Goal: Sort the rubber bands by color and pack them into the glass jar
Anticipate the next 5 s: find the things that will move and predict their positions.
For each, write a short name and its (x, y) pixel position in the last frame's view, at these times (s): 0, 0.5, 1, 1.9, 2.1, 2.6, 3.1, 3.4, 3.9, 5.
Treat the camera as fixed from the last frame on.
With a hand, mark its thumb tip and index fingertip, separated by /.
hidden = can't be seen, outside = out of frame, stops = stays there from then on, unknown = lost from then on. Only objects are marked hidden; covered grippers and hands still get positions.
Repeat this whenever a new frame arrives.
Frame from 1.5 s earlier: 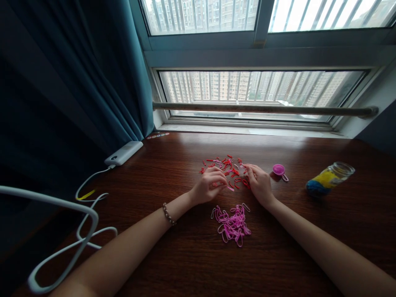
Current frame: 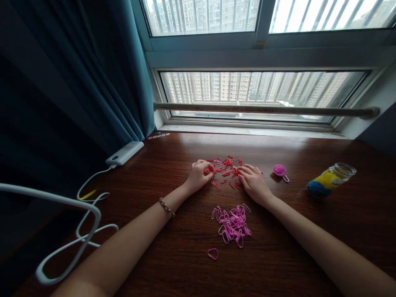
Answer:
left hand: (213, 173)/(214, 172) (210, 170)/(211, 169) (209, 169)/(210, 168) (214, 171)/(215, 171) (229, 191)/(232, 192) (226, 185)/(227, 185) (219, 170)/(222, 166) (219, 171)/(223, 168) (211, 161)/(211, 160) (235, 187)/(231, 189)
right hand: (240, 176)/(235, 171) (242, 186)/(235, 190) (238, 183)/(232, 187) (233, 182)/(232, 174) (233, 182)/(232, 173) (240, 180)/(235, 184) (236, 180)/(233, 184) (234, 161)/(230, 162) (233, 165)/(229, 168) (232, 164)/(234, 160)

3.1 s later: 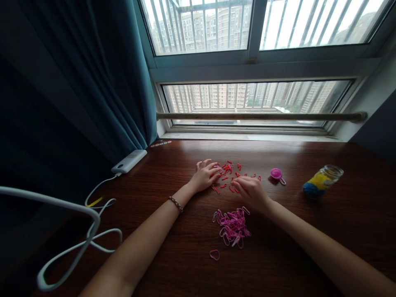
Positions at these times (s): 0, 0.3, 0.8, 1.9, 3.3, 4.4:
left hand: (219, 175)/(222, 170) (219, 175)/(223, 173) (211, 166)/(211, 165) (234, 190)/(231, 192) (210, 165)/(210, 164) (206, 178)/(209, 176)
right hand: (235, 183)/(232, 187) (233, 165)/(229, 167) (232, 169)/(228, 172) (231, 168)/(233, 165) (228, 173)/(227, 173) (228, 172)/(224, 173)

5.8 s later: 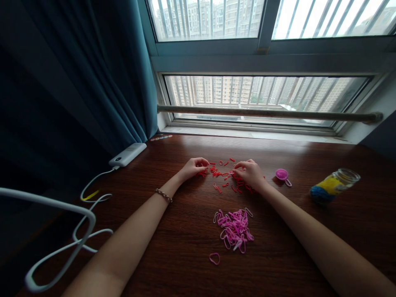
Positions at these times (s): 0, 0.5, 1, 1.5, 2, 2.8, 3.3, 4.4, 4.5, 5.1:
left hand: (208, 169)/(209, 166) (208, 168)/(209, 166) (206, 162)/(207, 164) (207, 162)/(208, 166) (214, 164)/(215, 169) (238, 201)/(237, 199) (230, 228)/(237, 223) (219, 172)/(218, 162) (219, 171)/(219, 163) (242, 171)/(244, 172)
right hand: (234, 170)/(235, 169) (232, 174)/(233, 175) (243, 163)/(238, 163) (236, 167)/(235, 168) (238, 166)/(239, 168) (250, 204)/(250, 204) (239, 167)/(237, 166) (257, 184)/(253, 182) (258, 181)/(252, 179) (259, 179)/(256, 177)

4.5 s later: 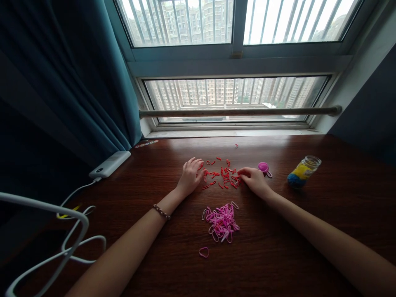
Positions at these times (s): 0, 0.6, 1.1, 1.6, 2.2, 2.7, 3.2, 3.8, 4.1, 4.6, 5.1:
pile of red rubber bands: (222, 175) (222, 175) (222, 175) (222, 175) (212, 174) (216, 173) (215, 175) (211, 172) (213, 172) (213, 173) (216, 174)
left hand: (205, 171)/(205, 163) (227, 169)/(229, 169) (221, 168)/(222, 167) (206, 155)/(208, 151) (199, 169)/(198, 163) (200, 167)/(205, 160) (200, 185)/(205, 167) (204, 170)/(206, 171) (204, 170)/(205, 165) (203, 169)/(204, 165) (207, 172)/(206, 163)
right hand: (242, 176)/(237, 175) (242, 174)/(239, 173) (240, 176)/(240, 173) (238, 175)/(232, 174) (217, 158)/(218, 160) (217, 152)/(215, 149) (233, 183)/(235, 170) (221, 161)/(219, 162) (222, 156)/(220, 156) (222, 158)/(220, 159) (226, 158)/(225, 158)

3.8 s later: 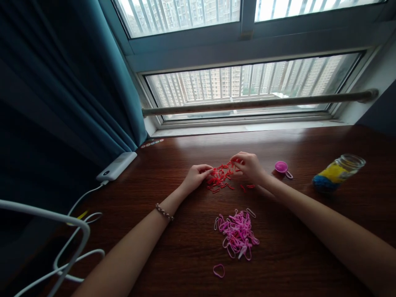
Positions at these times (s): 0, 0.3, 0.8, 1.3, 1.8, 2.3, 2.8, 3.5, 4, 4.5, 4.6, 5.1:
pile of pink rubber bands: (238, 233) (238, 233) (238, 233) (238, 233) (238, 233) (238, 233) (238, 233) (238, 233) (238, 233) (237, 236) (239, 237) (249, 234)
left hand: (215, 171)/(216, 172) (214, 171)/(215, 166) (213, 170)/(213, 165) (217, 174)/(215, 163) (218, 181)/(221, 169) (210, 166)/(210, 168) (207, 166)/(216, 177) (214, 168)/(217, 164) (216, 174)/(219, 165) (215, 280)/(220, 231) (217, 277)/(220, 237) (251, 244)/(248, 236)
right hand: (233, 161)/(230, 162) (235, 156)/(231, 156) (234, 158)/(232, 159) (237, 157)/(236, 157) (237, 165)/(236, 163) (234, 173)/(235, 171) (229, 168)/(231, 175) (238, 164)/(241, 168) (234, 177)/(232, 180) (249, 242)/(241, 239) (255, 241)/(247, 239) (261, 238)/(258, 237)

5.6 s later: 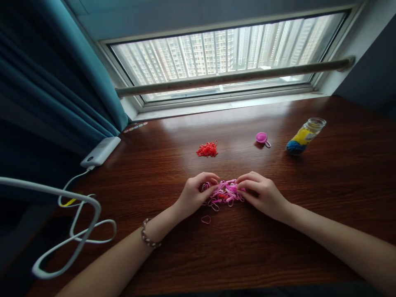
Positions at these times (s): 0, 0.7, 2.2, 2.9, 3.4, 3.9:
pile of pink rubber bands: (223, 192) (223, 192) (230, 196) stops
single pink rubber band: (206, 219) (206, 219) (206, 219) (212, 212) hidden hidden
single red rubber band: (222, 196) (221, 196) (189, 150) stops
left hand: (218, 187)/(219, 181) (222, 195)/(224, 194) (212, 193)/(216, 186) (213, 204)/(214, 204) (216, 213)/(217, 191) (220, 211)/(221, 186)
right hand: (241, 190)/(235, 191) (238, 205)/(224, 196) (247, 188)/(240, 186) outside unknown

